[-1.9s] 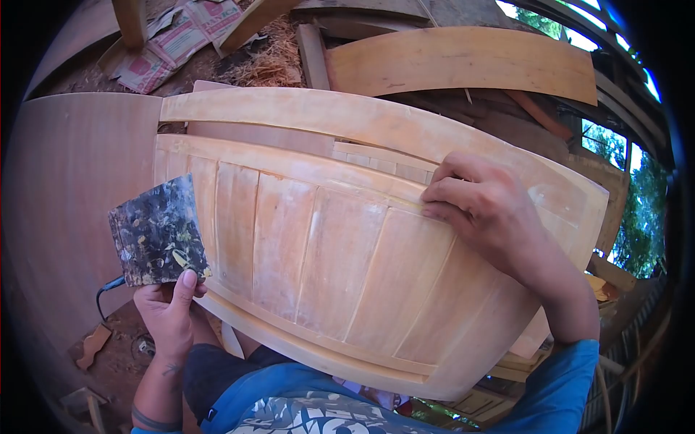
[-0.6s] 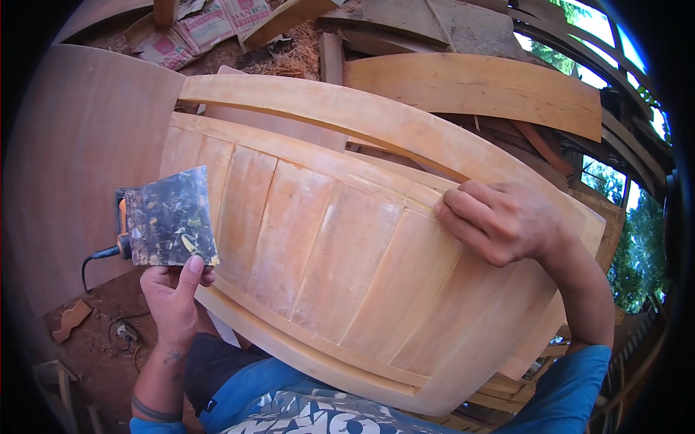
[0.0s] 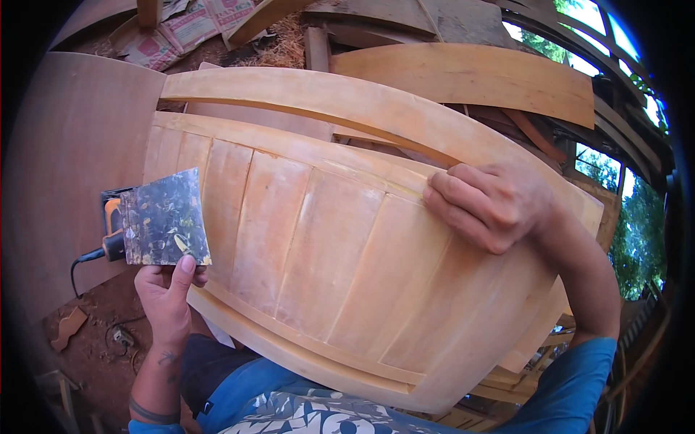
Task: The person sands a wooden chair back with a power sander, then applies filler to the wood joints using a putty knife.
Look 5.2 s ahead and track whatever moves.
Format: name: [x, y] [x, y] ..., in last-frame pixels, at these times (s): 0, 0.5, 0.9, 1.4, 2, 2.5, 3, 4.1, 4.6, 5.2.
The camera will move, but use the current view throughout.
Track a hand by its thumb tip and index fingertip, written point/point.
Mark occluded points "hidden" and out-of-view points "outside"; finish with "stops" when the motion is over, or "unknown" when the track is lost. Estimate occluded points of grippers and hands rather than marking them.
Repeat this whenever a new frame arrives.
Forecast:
right hand: [458, 206]/[447, 188] [441, 169]/[437, 159] [437, 185]/[443, 180] [429, 182]/[422, 163] [436, 188]/[430, 176] [434, 191]/[426, 176] [430, 192]/[425, 175] [432, 183]/[431, 175] [441, 181]/[444, 173] [409, 182]/[427, 183]

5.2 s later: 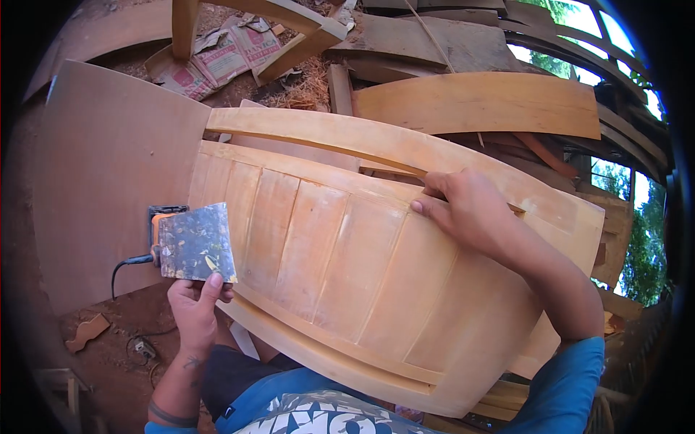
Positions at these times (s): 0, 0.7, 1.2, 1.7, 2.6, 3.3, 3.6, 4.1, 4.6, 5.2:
stained metal putty scraper: [197, 244] [209, 290] [253, 372] [388, 377] outside outside [295, 46] outside outside hidden
small brown filler mixing board: hidden outside outside outside outside outside outside [344, 425] [367, 422] [376, 423]
left hand: [216, 275]/[219, 272] [247, 332]/[250, 327] [304, 406]/[297, 390] [365, 418]/[365, 397] outside outside [302, 64]/[301, 55] outside unknown
right hand: [422, 203]/[439, 204] [517, 298]/[520, 278] [575, 264]/[574, 250] [401, 397]/[384, 379] [556, 236]/[545, 235] [567, 221]/[554, 220] [582, 251]/[586, 238] outside/[313, 433] [387, 429]/[361, 417] [395, 431]/[371, 420]

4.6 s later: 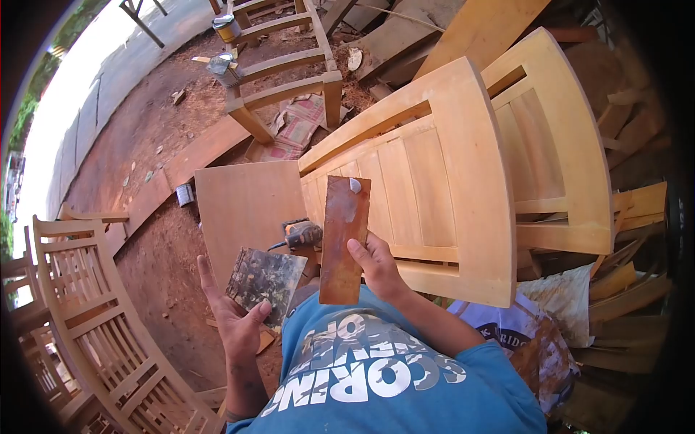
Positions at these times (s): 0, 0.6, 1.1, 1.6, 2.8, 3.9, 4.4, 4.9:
stained metal putty scraper: [265, 285] [237, 301] [214, 285] [219, 278] [288, 247] [281, 238] [282, 244] [304, 244]
small brown filler mixing board: [344, 241] [345, 237] [321, 245] [323, 242] [327, 255] [334, 254] stops
left hand: [268, 300]/[237, 261] [203, 304]/[216, 272] [197, 301]/[198, 285] [218, 296]/[205, 270] [268, 275]/[300, 237] [292, 268]/[299, 253] [277, 280]/[298, 242] [279, 275]/[323, 241]
right hand: [351, 241]/[337, 234] [350, 237]/[337, 231] [321, 250]/[313, 241] [329, 248]/[324, 232] [333, 268]/[332, 252] [342, 247]/[323, 227] [342, 253]/[336, 243] [346, 260]/[342, 250]

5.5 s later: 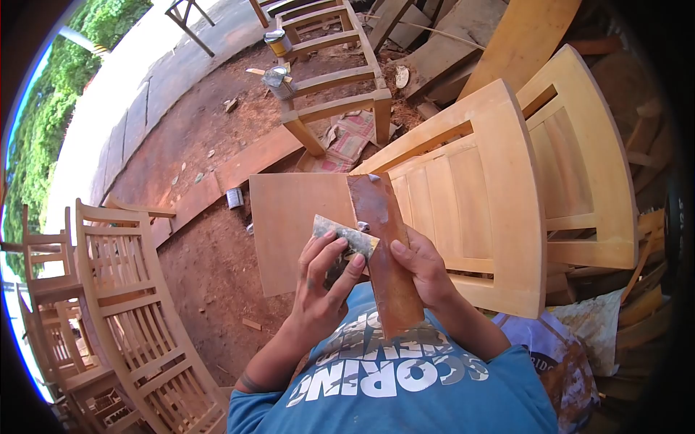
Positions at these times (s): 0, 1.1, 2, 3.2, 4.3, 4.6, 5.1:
stained metal putty scraper: [343, 245] [338, 242] [353, 245] [364, 244] [343, 247] [356, 246] [369, 266]
small brown filler mixing board: [387, 254] [393, 246] [399, 254] [398, 249] [417, 252] [394, 248] [396, 250]
left hand: [341, 274]/[358, 252] [340, 279]/[364, 250] [352, 282]/[378, 261] [345, 281]/[376, 252] [335, 276]/[361, 252] [326, 278]/[374, 248] [340, 291]/[387, 265]
right hand: [397, 239]/[377, 226] [401, 248]/[398, 237] [409, 241]/[388, 228] [408, 242]/[393, 228] [430, 240]/[408, 229] [403, 260]/[400, 250] [407, 258]/[403, 248]

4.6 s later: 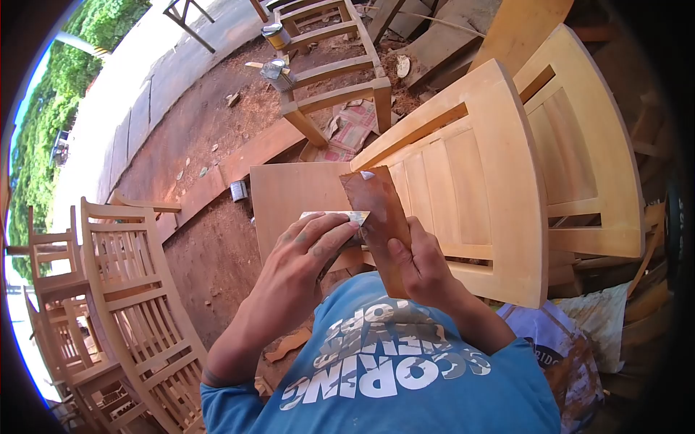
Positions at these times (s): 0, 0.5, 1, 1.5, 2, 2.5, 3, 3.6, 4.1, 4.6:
stained metal putty scraper: [339, 227] [356, 248] [344, 257] [338, 230] [343, 235] [346, 237] [343, 237] [351, 251] [347, 227] [341, 233]
small brown filler mixing board: [382, 230] [386, 233] [386, 232] [397, 239] [402, 231] [403, 234] [388, 235] [394, 223] [390, 237] [387, 231]
left hand: [311, 260]/[357, 227] [327, 274]/[374, 247] [320, 278]/[359, 248] [338, 260]/[357, 238] [340, 278]/[371, 244] [341, 280]/[372, 248] [325, 271]/[364, 242] [317, 280]/[365, 243] [349, 262]/[369, 241] [325, 265]/[365, 237]
right hand: [391, 242]/[389, 232] [396, 241]/[394, 231] [394, 233]/[390, 224] [407, 220]/[385, 211] [412, 234]/[404, 230] [414, 234]/[407, 228] [399, 242]/[396, 237] [406, 229]/[403, 223] [406, 223]/[380, 215] [397, 238]/[394, 233]

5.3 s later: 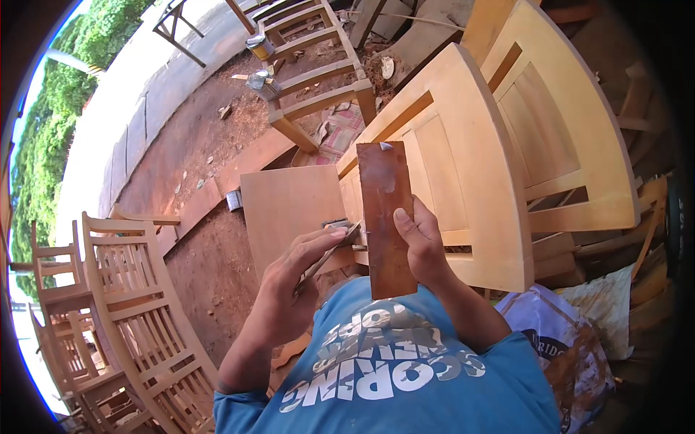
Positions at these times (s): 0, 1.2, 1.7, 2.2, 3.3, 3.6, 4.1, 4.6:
stained metal putty scraper: [328, 256] [356, 266] [332, 230] [350, 265] [343, 242] [356, 254] [349, 272] [308, 239]
small brown filler mixing board: [388, 219] [397, 216] [386, 218] [387, 214] [370, 216] [376, 222] [362, 234] [375, 195]
left hand: [314, 281]/[343, 236] [336, 288]/[375, 261] [323, 262]/[343, 246] [318, 287]/[365, 259] [325, 274]/[357, 246] [329, 281]/[366, 257] [325, 296]/[357, 270] [298, 264]/[318, 225]
right hand: [401, 206]/[383, 203] [409, 201]/[389, 196] [398, 196]/[374, 204] [400, 196]/[377, 198] [380, 224]/[387, 228] [386, 228]/[394, 231] [370, 236]/[377, 238] [380, 190]/[385, 192]

